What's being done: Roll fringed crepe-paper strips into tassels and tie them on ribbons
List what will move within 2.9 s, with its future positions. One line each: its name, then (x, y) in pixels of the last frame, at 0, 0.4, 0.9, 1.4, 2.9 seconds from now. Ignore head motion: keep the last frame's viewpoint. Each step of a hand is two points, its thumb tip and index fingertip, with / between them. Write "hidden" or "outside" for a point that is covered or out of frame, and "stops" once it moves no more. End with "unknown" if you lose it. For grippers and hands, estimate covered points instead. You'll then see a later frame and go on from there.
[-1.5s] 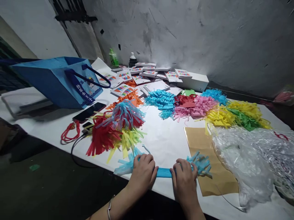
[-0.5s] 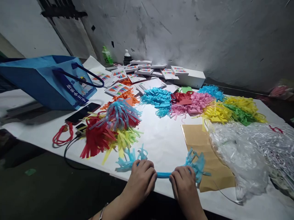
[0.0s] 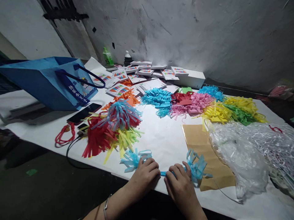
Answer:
blue fringed crepe-paper strip: (163, 174) (164, 174) (164, 173) (164, 173) (185, 196)
left hand: (159, 172)/(159, 176) (159, 171)/(160, 175) (161, 170)/(161, 175) (160, 168)/(161, 173) (195, 208)/(183, 204)
right hand: (167, 176)/(166, 178) (171, 173)/(168, 177) (169, 174)/(163, 174) (170, 174)/(168, 178) (201, 204)/(192, 201)

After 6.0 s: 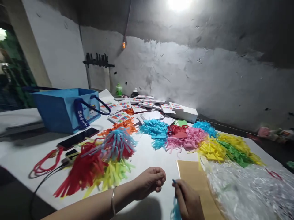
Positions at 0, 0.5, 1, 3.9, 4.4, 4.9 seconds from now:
blue fringed crepe-paper strip: (176, 205) (163, 193) (161, 204) (125, 148) stops
stack of orange fringed crepe paper: (123, 127) (123, 127) (123, 127) hidden (150, 175) (153, 188)
left hand: (167, 172)/(163, 179) (162, 175)/(159, 186) (164, 180)/(158, 191) unknown
right hand: (177, 188)/(172, 189) (166, 186)/(164, 192) (165, 193)/(164, 202) (167, 183)/(164, 181) outside outside

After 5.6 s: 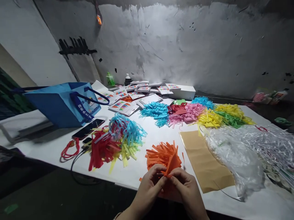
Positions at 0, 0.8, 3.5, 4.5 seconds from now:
stack of orange fringed crepe paper: (164, 166) (165, 167) (125, 94) (132, 109)
orange fringed crepe-paper strip: hidden hidden (187, 153) (183, 178)
left hand: (169, 178)/(168, 172) (171, 179)/(170, 174) (122, 82)/(120, 80) (179, 186)/(180, 162)
right hand: (169, 177)/(169, 181) (171, 180)/(170, 186) (189, 148)/(190, 138) (198, 184)/(191, 168)

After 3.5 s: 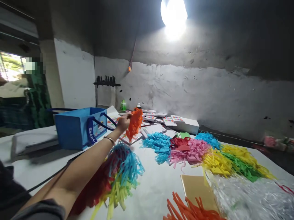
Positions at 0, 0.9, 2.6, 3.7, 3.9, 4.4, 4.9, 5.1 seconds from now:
stack of orange fringed crepe paper: (135, 123) (137, 139) stops
orange fringed crepe-paper strip: (193, 213) outside outside outside outside outside outside outside
crumpled clear plastic bag: (243, 199) (243, 199) (243, 199) (243, 199) (243, 199) outside outside outside
left hand: (136, 115)/(135, 113) outside (149, 203)/(148, 195) outside outside outside outside outside
right hand: (195, 205)/(196, 188) outside outside outside outside outside outside outside

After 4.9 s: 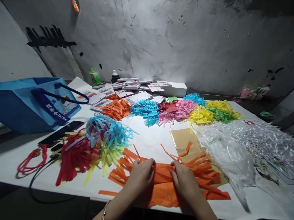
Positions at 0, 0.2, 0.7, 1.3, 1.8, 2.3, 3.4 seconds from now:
orange fringed crepe-paper strip: (163, 173) (165, 173) (164, 172) (165, 181) (163, 176) (164, 187) (163, 184)
left hand: (152, 166)/(155, 170) (153, 165)/(155, 169) (155, 165)/(158, 166) (156, 181)/(156, 184) (154, 173)/(154, 174) (159, 187)/(160, 189) (156, 183)/(157, 187)
right hand: (175, 169)/(172, 170) (181, 168)/(176, 172) (176, 178)/(169, 177) (177, 183)/(173, 187) (173, 178)/(171, 183) (173, 187)/(168, 190) (171, 181)/(169, 190)

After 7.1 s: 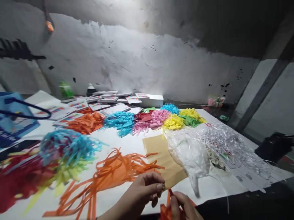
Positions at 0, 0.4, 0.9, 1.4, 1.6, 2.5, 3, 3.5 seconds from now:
orange fringed crepe-paper strip: hidden outside outside (100, 219) (55, 184) (20, 176) stops
orange fringed crepe-paper strip: (117, 171) (117, 171) (117, 171) (117, 171) (110, 178) (121, 204) (124, 195) (121, 208)
left hand: (164, 188)/(162, 186) (130, 213)/(131, 215) outside (64, 196)/(71, 200) (24, 148)/(29, 143) outside (113, 189)/(111, 196) outside

